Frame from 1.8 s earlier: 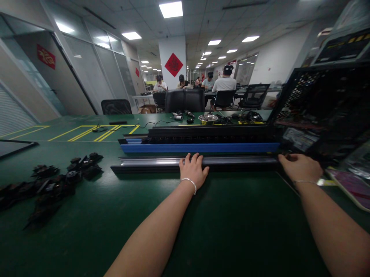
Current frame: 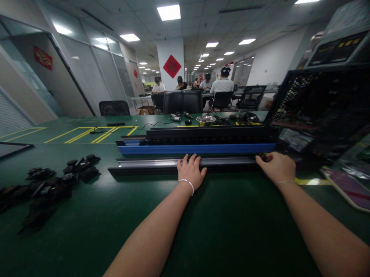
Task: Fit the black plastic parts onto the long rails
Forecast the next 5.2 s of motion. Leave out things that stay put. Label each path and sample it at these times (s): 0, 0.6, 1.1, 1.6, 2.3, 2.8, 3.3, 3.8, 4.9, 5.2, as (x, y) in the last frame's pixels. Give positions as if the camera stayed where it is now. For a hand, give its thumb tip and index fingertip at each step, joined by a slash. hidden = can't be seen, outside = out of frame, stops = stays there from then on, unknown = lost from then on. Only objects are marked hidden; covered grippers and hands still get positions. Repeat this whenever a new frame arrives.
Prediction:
black plastic part: (267, 158) (257, 158) (250, 159) (246, 159) (240, 160) (235, 159) (231, 159) (227, 159) (219, 159) (217, 159)
right hand: (257, 157)/(265, 161) (248, 158)/(258, 162) (242, 159)/(251, 163) (239, 159)/(247, 163) (234, 159)/(242, 164) (232, 161)/(238, 165) (232, 162)/(236, 165) (229, 163)/(231, 164) (223, 167)/(221, 162) (222, 168)/(220, 162)

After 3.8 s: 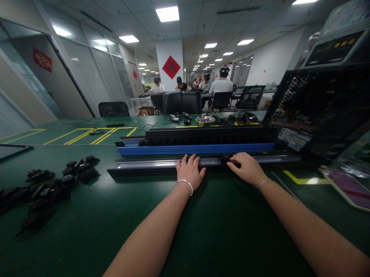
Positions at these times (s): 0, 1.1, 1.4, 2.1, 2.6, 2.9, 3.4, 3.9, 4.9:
black plastic part: (226, 159) (218, 160) (216, 159) (214, 160) (212, 160) (208, 160) (204, 160) (202, 159) (198, 160)
left hand: (205, 168)/(199, 158) (205, 168)/(199, 158) (205, 168)/(199, 158) (205, 168)/(199, 157) (209, 176)/(209, 162) (209, 179)/(212, 162) (209, 179)/(212, 161) (208, 178)/(210, 159) (204, 174)/(204, 161)
right hand: (228, 163)/(230, 164) (222, 167)/(220, 162) (221, 168)/(219, 162) (219, 169)/(216, 163) (218, 170)/(214, 162) (217, 171)/(213, 162) (216, 174)/(210, 162) (217, 174)/(208, 163) (208, 173)/(209, 164)

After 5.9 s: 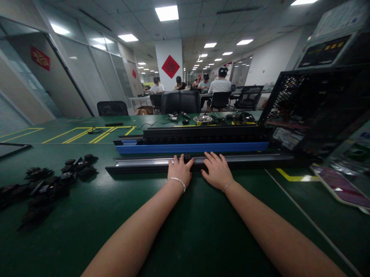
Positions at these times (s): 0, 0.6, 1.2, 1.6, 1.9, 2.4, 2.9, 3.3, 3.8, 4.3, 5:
black plastic part: (188, 158) (182, 158) (181, 158) (174, 159) (172, 158) (169, 159) (165, 159) (161, 158) (159, 159) (157, 159) (154, 159)
left hand: (191, 173)/(193, 159) (182, 173)/(187, 160) (185, 172)/(186, 160) (177, 166)/(179, 160) (175, 166)/(177, 161) (173, 160)/(165, 150) (169, 159)/(165, 155) (165, 160)/(160, 155) (164, 160)/(159, 155) (161, 160)/(157, 155) (158, 160)/(154, 155)
right hand: (203, 170)/(203, 164) (203, 170)/(203, 164) (201, 162)/(203, 165) (202, 162)/(203, 164) unknown

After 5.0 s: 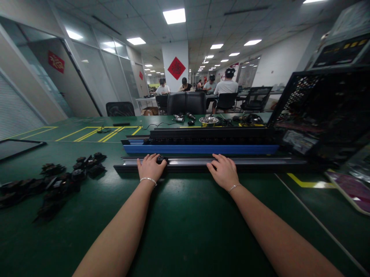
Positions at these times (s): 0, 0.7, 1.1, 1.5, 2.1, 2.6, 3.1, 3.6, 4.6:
black plastic part: (160, 159) (156, 159) (155, 159) (155, 159) (151, 160) (148, 160) (147, 160) (143, 160) (130, 161)
left hand: (164, 160)/(160, 155) (160, 160)/(156, 156) (159, 160)/(155, 155) (158, 160)/(155, 155) (155, 159)/(151, 155) (153, 160)/(149, 155) (151, 159)/(146, 155) (147, 159)/(141, 155) (137, 159)/(119, 159)

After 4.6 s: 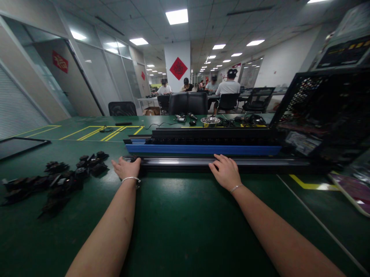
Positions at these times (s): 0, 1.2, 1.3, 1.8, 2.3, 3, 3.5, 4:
black plastic part: (132, 160) (116, 160) (115, 159) (114, 159) (107, 163) (100, 169) stops
left hand: (139, 158)/(121, 158) (123, 157)/(115, 159) (122, 157)/(115, 158) (122, 158)/(114, 159) (113, 164)/(106, 161) (115, 150)/(107, 143) (198, 163)/(194, 156) (196, 163)/(194, 156)
right hand: (210, 164)/(211, 168) (210, 164)/(212, 168) (211, 164)/(212, 168) (210, 164)/(211, 168) (210, 164)/(211, 167) (211, 164)/(211, 167) (219, 162)/(218, 162) unknown

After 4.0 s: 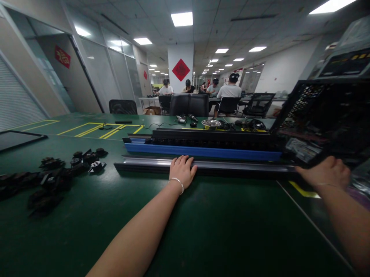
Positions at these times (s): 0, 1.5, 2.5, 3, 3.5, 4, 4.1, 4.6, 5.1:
black plastic part: hidden (313, 165) (302, 166) (297, 167) (292, 167) (277, 166) (273, 166) (253, 165) (250, 165)

